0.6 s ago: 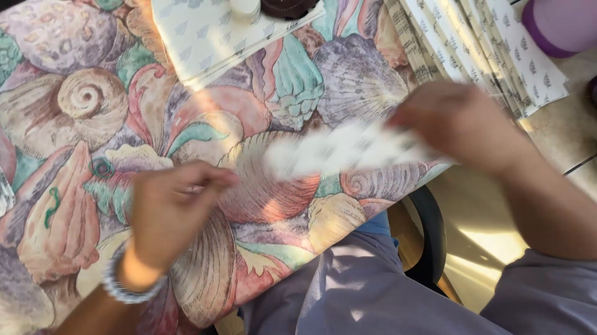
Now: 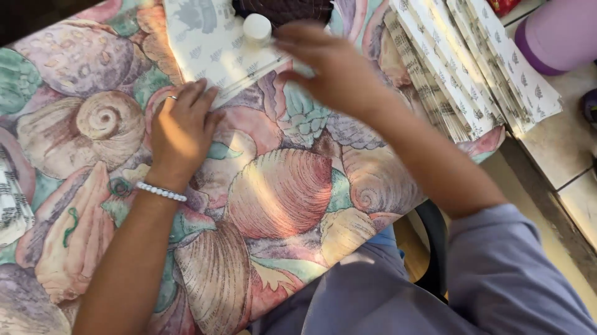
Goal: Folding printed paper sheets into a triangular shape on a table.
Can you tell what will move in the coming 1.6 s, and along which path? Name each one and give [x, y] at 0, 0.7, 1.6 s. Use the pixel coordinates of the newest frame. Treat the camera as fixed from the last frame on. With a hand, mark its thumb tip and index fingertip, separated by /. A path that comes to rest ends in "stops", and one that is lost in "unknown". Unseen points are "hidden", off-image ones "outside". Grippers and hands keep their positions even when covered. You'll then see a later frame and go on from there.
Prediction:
flat white printed paper sheet: [219, 45] [210, 28] [214, 21]
left hand: [218, 110]/[212, 88] [208, 105]/[161, 69] [207, 93]/[208, 84]
right hand: [279, 77]/[268, 46] [217, 73]/[218, 72] [221, 59]/[219, 66]

